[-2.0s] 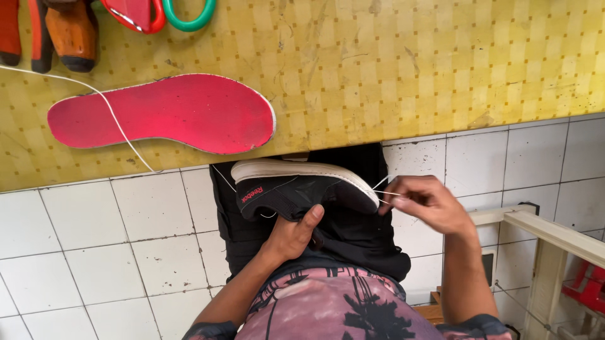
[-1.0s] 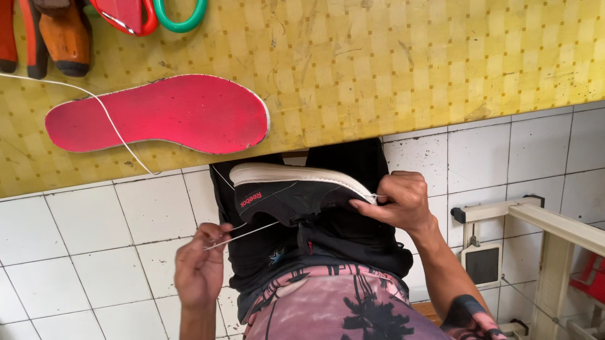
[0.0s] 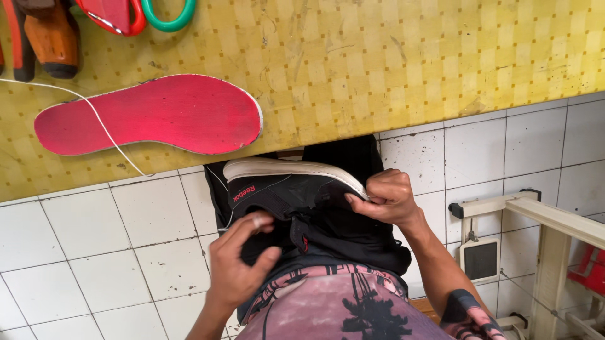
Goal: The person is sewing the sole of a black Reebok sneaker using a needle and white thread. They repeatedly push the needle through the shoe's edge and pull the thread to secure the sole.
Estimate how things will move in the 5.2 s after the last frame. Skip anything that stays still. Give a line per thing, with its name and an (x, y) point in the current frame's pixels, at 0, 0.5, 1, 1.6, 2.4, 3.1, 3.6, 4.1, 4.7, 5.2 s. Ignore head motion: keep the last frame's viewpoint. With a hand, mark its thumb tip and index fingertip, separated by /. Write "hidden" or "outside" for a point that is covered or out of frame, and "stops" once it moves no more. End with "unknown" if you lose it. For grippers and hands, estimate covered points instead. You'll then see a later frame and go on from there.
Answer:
black Reebok sneaker: (295, 189) (312, 184) (311, 184) (309, 186) (303, 186) (308, 185) (309, 183) (313, 183) (308, 184) (302, 191)
wooden-handled sewing awl: hidden (407, 174) (413, 211) (411, 208) (390, 195) (397, 188) (398, 183) (393, 181) hidden hidden
white thread: (236, 225) (385, 187) (384, 183) (382, 184) (224, 181) (276, 224) (270, 232) (283, 198) (225, 180) (375, 172)
left hand: (278, 252)/(272, 227) (330, 209)/(338, 199) (325, 213)/(333, 194) (327, 217)/(335, 193) (321, 217)/(328, 197) (263, 241)/(264, 225) (253, 250)/(258, 248) (267, 211)/(282, 213) (336, 202)/(338, 194) (340, 213)/(338, 199)
right hand: (347, 198)/(387, 207) (414, 170)/(408, 168) (395, 204)/(382, 197) (392, 203)/(379, 201) (377, 203)/(376, 205) (391, 195)/(384, 194) (391, 192)/(385, 190) (385, 187)/(382, 185) (380, 191)/(391, 196) (374, 193)/(381, 197)

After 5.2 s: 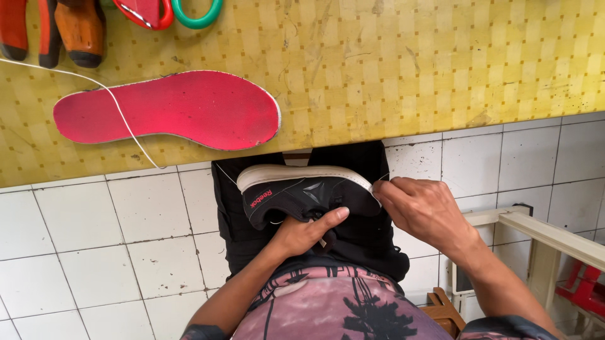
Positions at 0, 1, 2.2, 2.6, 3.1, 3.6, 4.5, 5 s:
wooden-handled sewing awl: hidden (425, 195) (444, 175) (395, 191) (398, 183) (398, 178) (388, 176) (389, 187)
white thread: (382, 178) (393, 185) (401, 178) (382, 181) (239, 208) (283, 217) (279, 203) (375, 177)
left hand: (346, 216)/(343, 202) (330, 219)/(324, 206) (321, 198)/(324, 191) (325, 192)/(328, 184) (153, 230)/(167, 235) (282, 231)/(266, 234) (275, 227)/(270, 224) (336, 232)/(336, 209)
right hand: (380, 198)/(386, 202) (421, 184)/(418, 198) (433, 182)/(434, 190) (367, 195)/(371, 176) (368, 185)/(408, 197) (365, 179)/(379, 169) (360, 181)/(378, 181) (367, 187)/(374, 193)

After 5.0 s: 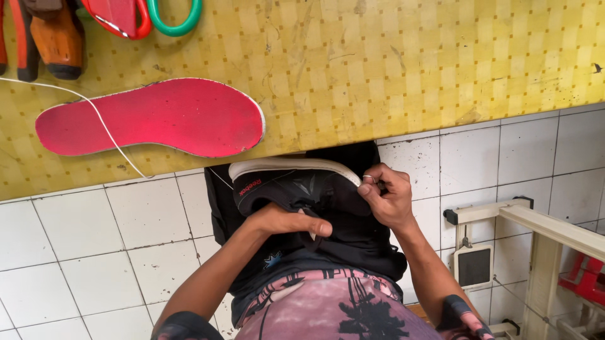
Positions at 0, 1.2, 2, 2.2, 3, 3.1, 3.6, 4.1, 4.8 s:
wooden-handled sewing awl: (381, 187) (400, 207) (393, 210) (387, 199) (389, 196) (392, 194) (388, 189) (386, 181) hidden
white thread: (367, 178) (371, 176) (370, 176) (368, 178) (366, 183) (277, 227) (273, 242) (280, 206) (211, 177)
left hand: (329, 234)/(330, 211) (334, 235)/(321, 222) (342, 229)/(331, 217) (324, 241)/(319, 230) (313, 232)/(308, 201) (282, 243)/(283, 214) (264, 257)/(269, 257) (294, 232)/(288, 220) (332, 233)/(337, 211)
right hand: (359, 187)/(367, 193) (380, 202)/(368, 200) (379, 205)/(365, 200) (376, 206)/(366, 203) (377, 204)/(375, 204) (379, 200)/(376, 204) (377, 197)/(374, 201) (373, 185)/(370, 181) (366, 193)/(373, 197)

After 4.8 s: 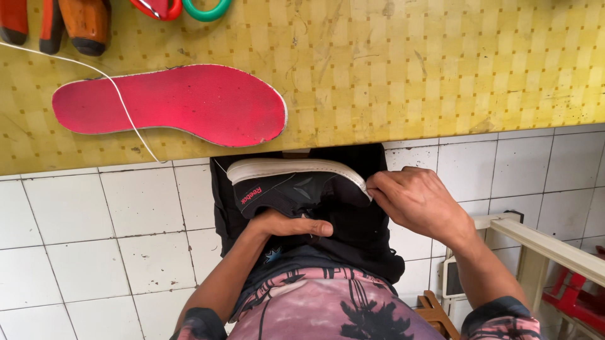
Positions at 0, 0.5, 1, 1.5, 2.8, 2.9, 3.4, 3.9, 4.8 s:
black Reebok sneaker: (299, 189) (297, 186) (298, 186) (299, 190) (307, 183) (307, 184) (316, 184) stops
wooden-handled sewing awl: hidden hidden (412, 217) (434, 202) (414, 192) (386, 195) (402, 199) (403, 199) (396, 195)
white thread: (220, 166) (369, 173) (398, 189) (398, 183) (383, 184) (376, 185) (233, 208) (274, 224) (266, 209)
left hand: (339, 231)/(343, 210) (339, 202)/(338, 198) (338, 206)/(329, 199) (334, 215)/(322, 210) (311, 196)/(313, 186) (302, 195)/(311, 194) (148, 223)/(153, 228) (284, 232)/(255, 250) (295, 232)/(289, 202)
right hand: (375, 194)/(382, 198) (376, 189)/(376, 192) (433, 195)/(429, 197) (432, 177)/(423, 186) (391, 189)/(390, 165) (357, 199)/(364, 179) (368, 194)/(408, 212) (370, 190)/(383, 180) (367, 194)/(386, 196)

